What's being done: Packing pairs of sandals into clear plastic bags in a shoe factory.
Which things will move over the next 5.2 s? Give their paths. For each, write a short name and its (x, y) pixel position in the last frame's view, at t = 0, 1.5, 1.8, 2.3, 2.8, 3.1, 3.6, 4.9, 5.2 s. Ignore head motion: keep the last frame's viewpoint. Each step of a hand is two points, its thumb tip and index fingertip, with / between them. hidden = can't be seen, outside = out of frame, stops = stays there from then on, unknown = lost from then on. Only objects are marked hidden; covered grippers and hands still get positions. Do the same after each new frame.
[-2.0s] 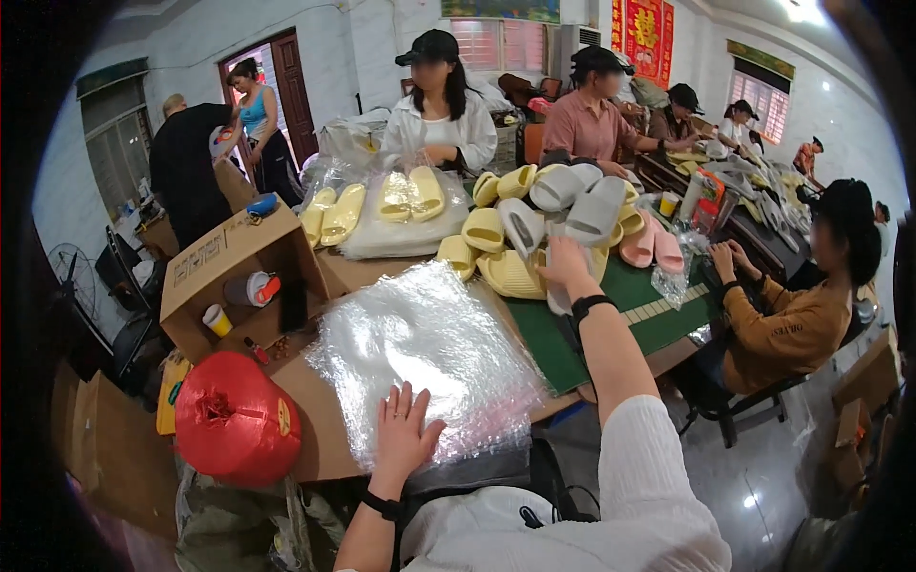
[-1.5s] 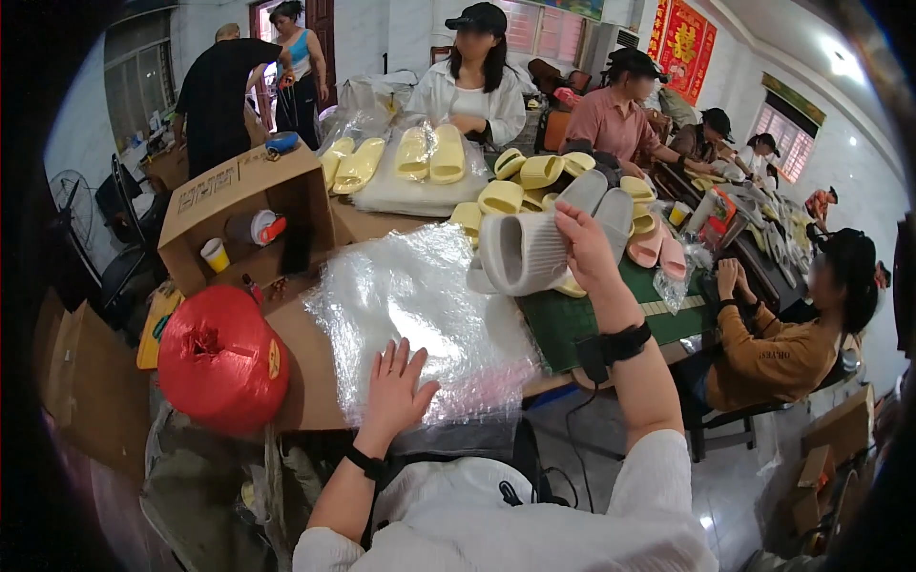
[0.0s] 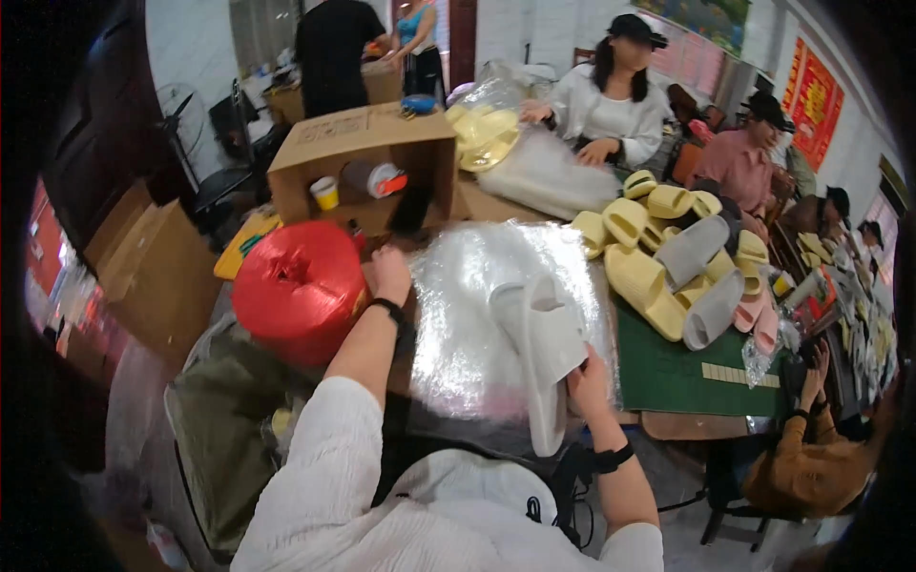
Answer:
pair of light grey sandals: (544, 355) (527, 353) (527, 354) (533, 351) (528, 354) (524, 353) (533, 347) (559, 341) (558, 340)
left hand: (401, 261)/(401, 258) outside outside (531, 516)/(514, 528) (471, 337)/(454, 301) (462, 337)/(446, 306) (455, 335)/(447, 306) (483, 353)/(490, 347) (484, 355)/(491, 348)
right hand: (568, 357)/(572, 341) (529, 352)/(537, 335) (519, 359)/(529, 342) (522, 357)/(531, 342) (516, 357)/(528, 341) (516, 357)/(543, 340) (530, 346)/(543, 335) (560, 345)/(576, 334) (565, 340)/(573, 339)

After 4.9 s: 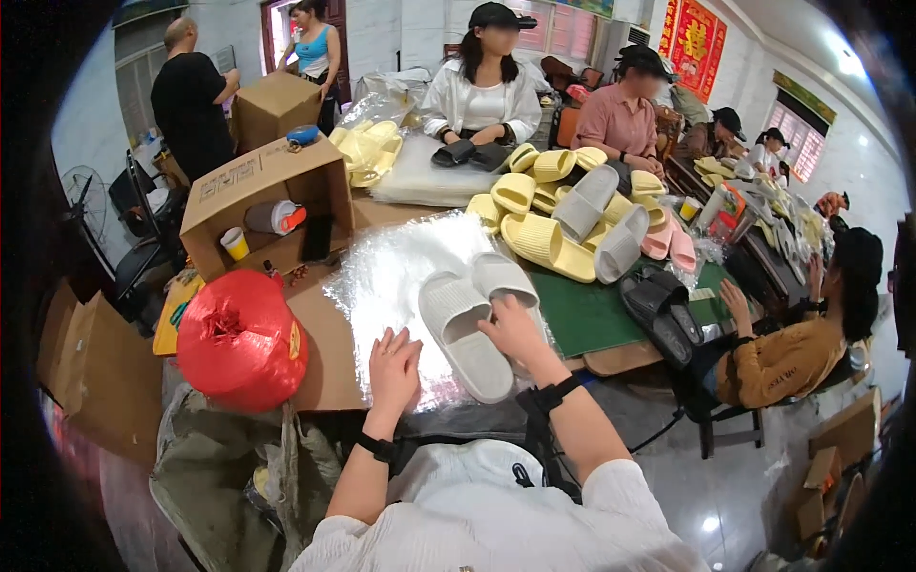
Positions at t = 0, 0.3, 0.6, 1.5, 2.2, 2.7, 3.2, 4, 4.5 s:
pair of light grey sandals: (481, 320) (479, 319) (482, 321) (482, 319) (482, 320) (481, 319) (481, 319) (481, 320) (536, 332)
right hand: (484, 323)/(495, 309) (486, 317)/(494, 314) (483, 314)/(493, 311) (484, 315)/(493, 312) (485, 314)/(493, 313) (482, 314)/(490, 312) (480, 314)/(489, 311) (481, 317)/(490, 314) (567, 329)/(564, 333)

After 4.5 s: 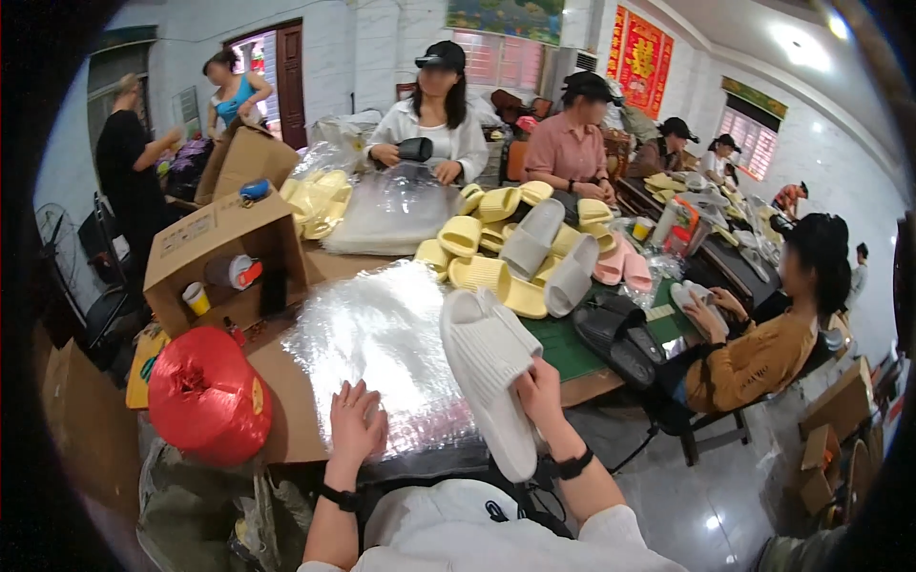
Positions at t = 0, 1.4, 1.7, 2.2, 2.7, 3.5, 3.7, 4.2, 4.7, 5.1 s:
pair of light grey sandals: (490, 372) (559, 408) (584, 399) (556, 413) (487, 437) (482, 445) (538, 421) (474, 450) (436, 408) (408, 371)
left hand: (382, 415)/(377, 396) (392, 395)/(398, 396) (394, 389)/(400, 390) (421, 425)/(413, 398) (413, 401)/(409, 398) (407, 391)/(405, 387) (420, 403)/(416, 402) (413, 391)/(413, 386) (440, 410)/(442, 405) (412, 402)/(413, 397)
right hand: (520, 366)/(518, 370) (569, 408)/(561, 398) (587, 410)/(592, 398) (561, 416)/(563, 396) (520, 426)/(513, 410) (526, 440)/(516, 424) (559, 425)/(554, 411) (506, 448)/(502, 434) (453, 403)/(463, 399) (426, 372)/(432, 368)

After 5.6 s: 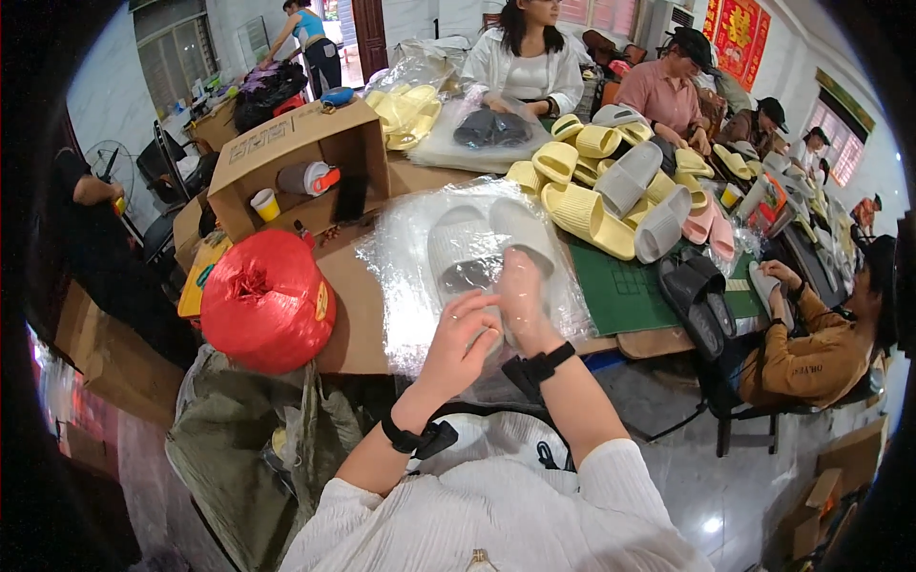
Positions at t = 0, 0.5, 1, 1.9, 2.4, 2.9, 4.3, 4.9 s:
pair of light grey sandals: (488, 255) (488, 283) (488, 283) (488, 283) (488, 283) (488, 283) (496, 268) (507, 276)
clear plastic bag: (479, 269) (482, 283) (486, 286) (485, 289) (488, 283) (485, 283) (498, 264) (518, 271)
left hand: (493, 334)/(493, 330) (427, 349)/(413, 318) (418, 349)/(413, 318) (452, 391)/(452, 340) (436, 345)/(440, 346) (432, 328)/(430, 345) (476, 328)/(466, 305) (496, 366)/(498, 334)
right hand: (494, 266)/(502, 262) (539, 354)/(545, 346) (581, 339)/(579, 317) (577, 343)/(572, 340) (578, 324)/(570, 331) (552, 317)/(556, 300) (537, 323)/(569, 296) (549, 348)/(573, 317)

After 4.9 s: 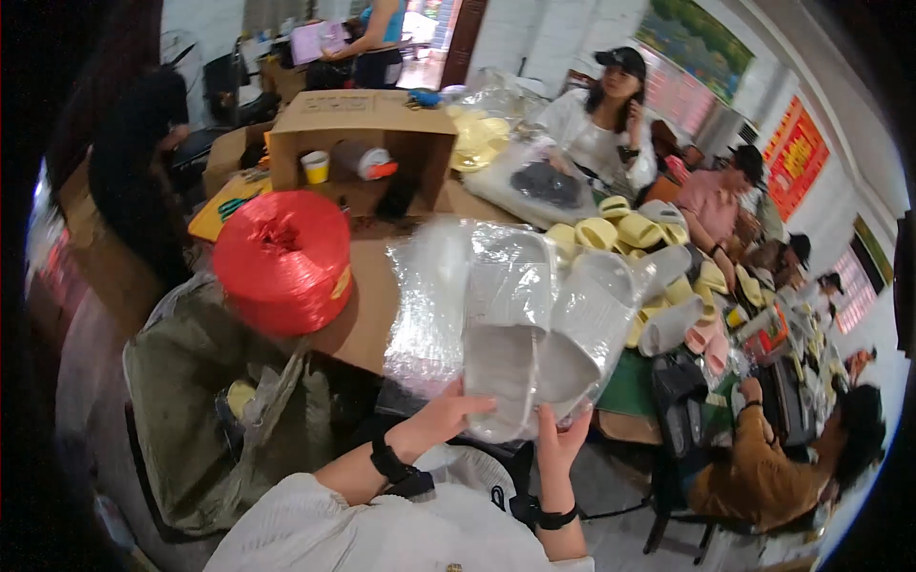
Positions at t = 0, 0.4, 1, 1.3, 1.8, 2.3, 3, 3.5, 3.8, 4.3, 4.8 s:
pair of light grey sandals: (541, 332) (506, 340) (160, 256) (214, 370) (241, 366) hidden hidden hidden hidden hidden hidden
clear plastic bag: (541, 329) (509, 332) (161, 255) (212, 370) (240, 366) hidden hidden hidden hidden hidden hidden
left hand: (490, 407)/(501, 379) (491, 417)/(485, 377) (181, 320)/(161, 299) (216, 398)/(214, 394) (250, 397)/(238, 388) (262, 408)/(264, 415) (260, 383)/(260, 390) (394, 399)/(390, 362) (470, 382)/(476, 342) unknown
right hand: (543, 408)/(573, 387) (529, 413)/(553, 389) (538, 403)/(547, 387) (526, 408)/(538, 393) (528, 407)/(538, 395) (527, 406)/(537, 393) (529, 409)/(539, 397) (526, 405)/(536, 394) (525, 407)/(536, 394) (554, 406)/(562, 396) (682, 406)/(697, 399)

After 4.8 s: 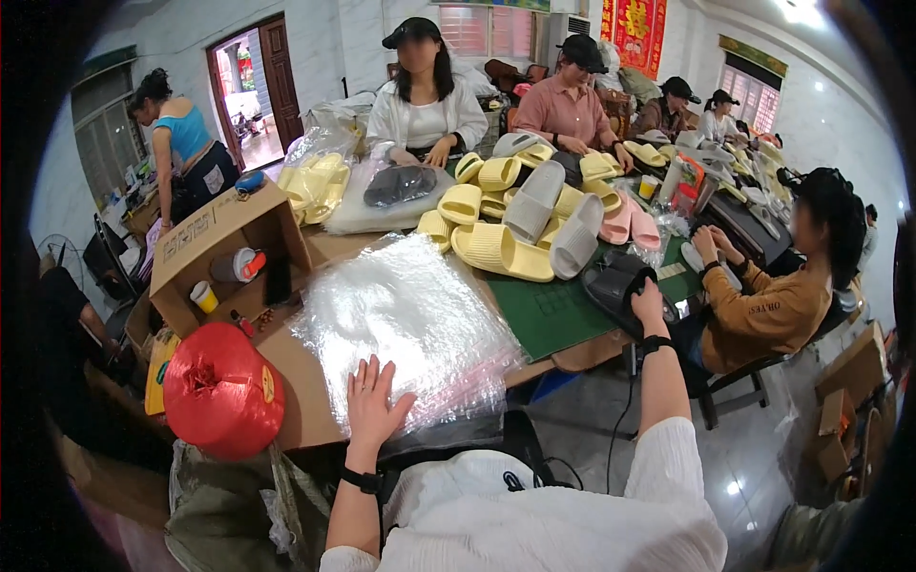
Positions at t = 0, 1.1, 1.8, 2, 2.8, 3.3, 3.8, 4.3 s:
pair of black sandals: (624, 290) (565, 329) (454, 331) (472, 328) (509, 351) (548, 369) (527, 387) (526, 382)
left hand: (411, 396)/(389, 365) (414, 396)/(391, 366) (417, 394)/(394, 363) (416, 395)/(393, 363) (425, 406)/(406, 372) (415, 391)/(413, 383) stops
right hand: (634, 294)/(645, 278) (575, 332)/(587, 338) (454, 323)/(465, 319) (471, 320)/(485, 316) (519, 341)/(531, 339) (570, 365)/(571, 344) (550, 389)/(550, 367) (550, 389)/(547, 365)

